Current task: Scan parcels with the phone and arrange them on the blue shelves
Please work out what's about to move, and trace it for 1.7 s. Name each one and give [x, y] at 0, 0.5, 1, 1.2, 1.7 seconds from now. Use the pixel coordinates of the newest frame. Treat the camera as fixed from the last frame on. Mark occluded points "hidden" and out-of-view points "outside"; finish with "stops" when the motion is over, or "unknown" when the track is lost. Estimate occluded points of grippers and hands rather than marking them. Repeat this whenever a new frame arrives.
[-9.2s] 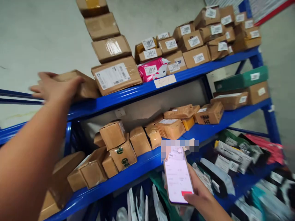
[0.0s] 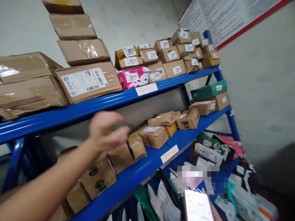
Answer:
smartphone: hidden hidden [223, 179] [195, 144] [171, 114]
flat taped box with white label: [153, 136] [156, 136] [152, 135] [153, 137] [157, 144]

